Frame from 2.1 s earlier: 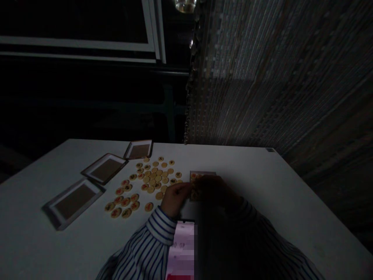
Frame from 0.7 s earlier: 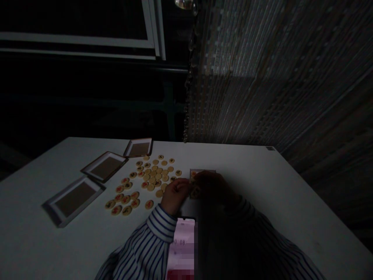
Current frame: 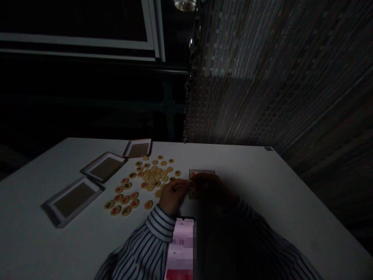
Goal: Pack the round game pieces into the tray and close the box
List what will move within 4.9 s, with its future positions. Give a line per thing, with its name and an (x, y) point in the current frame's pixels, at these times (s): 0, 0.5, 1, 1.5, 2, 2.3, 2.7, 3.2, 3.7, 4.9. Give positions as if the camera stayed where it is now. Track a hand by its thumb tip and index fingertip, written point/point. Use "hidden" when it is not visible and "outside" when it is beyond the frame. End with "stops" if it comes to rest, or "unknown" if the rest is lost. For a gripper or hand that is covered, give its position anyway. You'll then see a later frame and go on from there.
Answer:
right hand: (195, 186)/(191, 182) (193, 187)/(191, 181) (193, 188)/(190, 181) (196, 188)/(193, 182) (201, 184)/(201, 180) (200, 185)/(202, 183) (201, 188)/(204, 186) stops

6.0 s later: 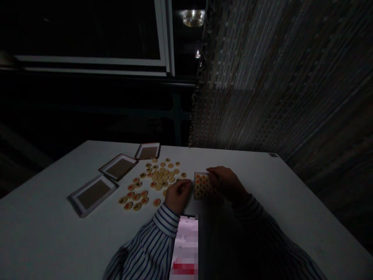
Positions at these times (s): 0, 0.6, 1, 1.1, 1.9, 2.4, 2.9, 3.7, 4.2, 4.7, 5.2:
round wooden game piece: (137, 207) (137, 207) (137, 207) (137, 207) (137, 207) (137, 207) (134, 206) (158, 192) (178, 183) (188, 175) (193, 179)
left hand: (191, 185)/(191, 182) (175, 201)/(179, 198) (145, 212)/(148, 206) (140, 211)/(142, 204) (137, 210)/(135, 202) (138, 210)/(136, 203) (137, 209)/(135, 201) (162, 194)/(159, 188) (181, 187)/(178, 180) (191, 178)/(189, 171) (194, 183)/(193, 176)
right hand: (211, 175)/(207, 171) (202, 178)/(197, 174) (179, 188)/(175, 186) (173, 191)/(169, 190) (152, 204)/(146, 202) (151, 206)/(147, 203) (154, 200)/(149, 196) (186, 186)/(181, 182) (198, 183)/(193, 179) (201, 179)/(198, 178) (206, 180)/(201, 176)

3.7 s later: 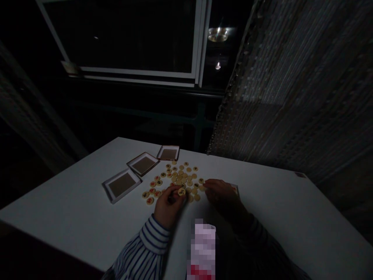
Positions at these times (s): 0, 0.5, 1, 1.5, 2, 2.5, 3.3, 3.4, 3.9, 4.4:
round wooden game piece: (181, 192) (200, 187) (210, 181) (213, 186) (216, 188) stops
left hand: (185, 195)/(182, 189) (203, 192)/(199, 184) (213, 184)/(210, 178) (214, 190)/(213, 183) (215, 193)/(215, 187) (217, 194)/(217, 190) (217, 192)/(216, 189) (217, 192)/(216, 189) stops
right hand: (208, 191)/(203, 186) (219, 190)/(214, 185) (223, 187)/(219, 186) (228, 189)/(222, 184) (224, 194)/(221, 186) (223, 191)/(219, 192) (222, 193)/(219, 189) (222, 193)/(219, 189) (222, 191)/(217, 189) (220, 193)/(216, 191)

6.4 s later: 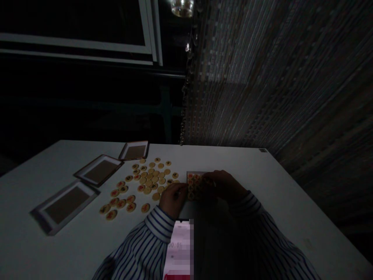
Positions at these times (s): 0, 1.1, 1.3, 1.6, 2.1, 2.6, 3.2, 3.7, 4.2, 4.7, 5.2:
left hand: (185, 189)/(188, 186) (185, 190)/(187, 187) (185, 189)/(188, 187) (185, 190)/(188, 187) (185, 190)/(188, 187) (186, 190)/(189, 188) (184, 189)/(187, 187) (147, 177)/(148, 174) (153, 188)/(154, 183) (153, 190)/(154, 184) (154, 191)/(155, 183)

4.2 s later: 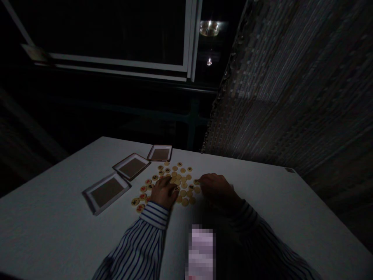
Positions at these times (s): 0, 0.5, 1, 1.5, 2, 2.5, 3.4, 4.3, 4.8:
round wooden game piece: hidden hidden (176, 189) (177, 186) (183, 186) (196, 190) (219, 190) (221, 196) (223, 200)
left hand: (176, 190)/(176, 186) (176, 192)/(176, 187) (176, 193)/(177, 186) (177, 189)/(178, 183) (184, 189)/(183, 182) (196, 193)/(196, 186) (216, 197)/(217, 189) (219, 206)/(220, 200) (218, 201)/(221, 198)
right hand: (203, 187)/(198, 182) (194, 188)/(192, 187) (195, 190)/(191, 188) (197, 191)/(193, 188) (203, 192)/(197, 186) (213, 194)/(207, 188) (236, 199)/(231, 194) (229, 205)/(222, 201) (229, 202)/(223, 199)

